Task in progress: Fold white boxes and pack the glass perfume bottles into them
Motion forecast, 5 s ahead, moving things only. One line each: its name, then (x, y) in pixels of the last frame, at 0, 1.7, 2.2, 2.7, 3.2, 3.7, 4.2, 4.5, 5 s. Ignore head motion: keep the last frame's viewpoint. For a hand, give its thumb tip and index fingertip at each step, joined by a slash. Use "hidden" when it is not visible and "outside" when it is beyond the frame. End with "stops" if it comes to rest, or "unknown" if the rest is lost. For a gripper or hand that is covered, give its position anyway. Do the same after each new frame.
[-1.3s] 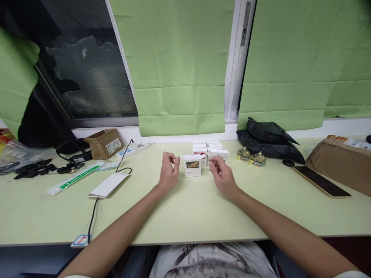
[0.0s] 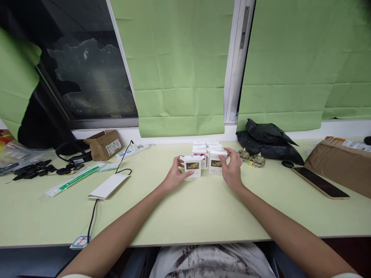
plain white cardboard insert: (109, 186) (104, 191) (111, 189) (145, 177) (151, 173) (158, 169) (168, 166) (189, 175) (197, 171)
white box with yellow picture: (217, 163) (221, 168) (221, 170) (221, 166) stops
left hand: (193, 171)/(184, 158) (140, 173)/(134, 170) (143, 176)/(141, 170) (148, 172)/(148, 167) (156, 174)/(147, 170) (168, 165)/(160, 158) (164, 150)/(159, 141) (195, 175)/(184, 155) (194, 168)/(188, 153)
right hand: (222, 156)/(224, 150) (216, 167)/(217, 160) (209, 176)/(206, 170) (205, 179)/(201, 175) (204, 179)/(199, 175) (204, 179)/(199, 176) (199, 185)/(197, 183) (194, 194)/(201, 189) (205, 176)/(206, 180)

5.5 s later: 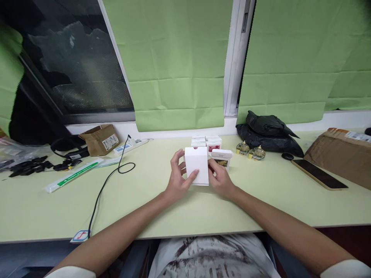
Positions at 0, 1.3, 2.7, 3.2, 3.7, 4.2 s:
plain white cardboard insert: (197, 166) (195, 165) (193, 159) (196, 163) (198, 165) (237, 130)
left hand: (197, 172)/(182, 151) (189, 166)/(186, 151) (194, 168)/(184, 151) (197, 173)/(189, 155) (201, 178)/(192, 156) (203, 181)/(205, 169)
right hand: (207, 169)/(205, 171) (212, 162)/(208, 152) (206, 167)/(207, 149) (203, 167)/(204, 158) (202, 168)/(202, 161) (239, 135)/(244, 125)

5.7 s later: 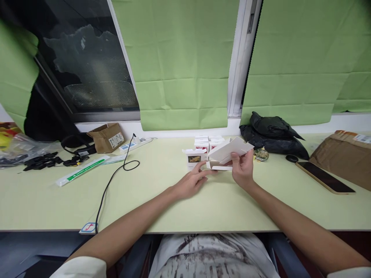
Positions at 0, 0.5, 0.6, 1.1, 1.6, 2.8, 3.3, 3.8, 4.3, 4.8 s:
plain white cardboard insert: (230, 150) (227, 156) (227, 157) (220, 164) (217, 168) (215, 166) (214, 164) (213, 167) (211, 170) (208, 176)
white box with yellow picture: (219, 165) (212, 168) (211, 170) (209, 172) (208, 174) (207, 171) (207, 170) (208, 170) (208, 173) (209, 176)
left hand: (205, 178)/(217, 172) (197, 178)/(208, 174) (198, 178)/(206, 174) (193, 174)/(199, 169) (193, 173)/(198, 172) (196, 173)/(200, 164) (199, 174)/(200, 164) (198, 174)/(201, 165) (196, 176)/(202, 167) (197, 178)/(203, 169)
right hand: (232, 154)/(238, 148) (231, 160)/(235, 153) (229, 161)/(233, 153) (224, 166)/(224, 163) (221, 171)/(218, 167) (220, 169)/(217, 167) (221, 166)/(221, 164) (221, 166)/(217, 165) (218, 170)/(216, 167) (215, 174)/(213, 175)

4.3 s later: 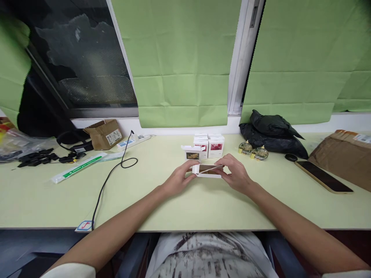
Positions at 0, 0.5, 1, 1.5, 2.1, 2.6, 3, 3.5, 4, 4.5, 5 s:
white box with yellow picture: (208, 171) (208, 175) (208, 174) (207, 174) (206, 172) (202, 172) (201, 176) stops
left hand: (194, 174)/(201, 165) (195, 176)/(202, 167) (194, 175)/(200, 166) (192, 174)/(198, 165) (192, 173)/(197, 164) (196, 176)/(199, 166) (203, 191)/(203, 165) (202, 188)/(201, 166) stops
right hand: (217, 169)/(215, 166) (214, 172)/(212, 173) (213, 172)/(212, 172) (213, 174)/(212, 174) (210, 172)/(212, 174) (215, 169)/(211, 169) (214, 174)/(207, 174) (215, 175)/(205, 173) (212, 179)/(209, 168) (209, 189)/(210, 174) (210, 185)/(211, 177)

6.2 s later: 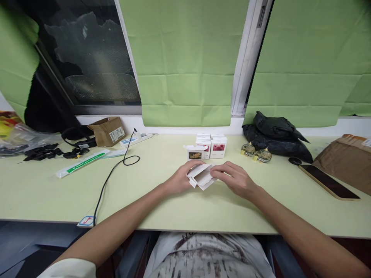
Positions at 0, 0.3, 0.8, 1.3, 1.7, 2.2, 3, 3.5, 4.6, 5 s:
white box with yellow picture: (202, 176) (201, 176) (202, 179) (203, 181) (203, 180) (204, 179) (208, 171) (207, 174) (221, 155) (221, 156)
left hand: (202, 186)/(205, 165) (202, 184)/(206, 165) (202, 187)/(208, 168) (204, 188)/(211, 169) (203, 186)/(210, 169) (203, 183)/(208, 167) (202, 174)/(199, 164) (203, 174)/(198, 161) (195, 163)/(186, 150) (191, 162)/(183, 150)
right hand: (219, 177)/(209, 176) (219, 175)/(210, 176) (218, 175)/(212, 178) (216, 176)/(216, 184) (216, 177)/(211, 179) (211, 180)/(210, 181) (216, 171)/(211, 167) (216, 170)/(211, 163) (223, 155)/(226, 145) (224, 155)/(225, 148)

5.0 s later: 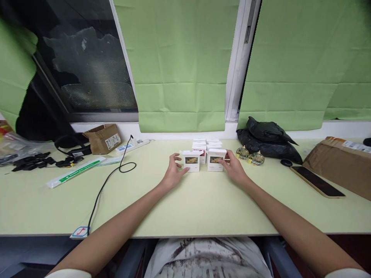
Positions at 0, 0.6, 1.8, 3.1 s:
right hand: (219, 159)/(220, 152) (218, 162)/(221, 152) (241, 156)/(244, 147) (240, 154)/(242, 150)

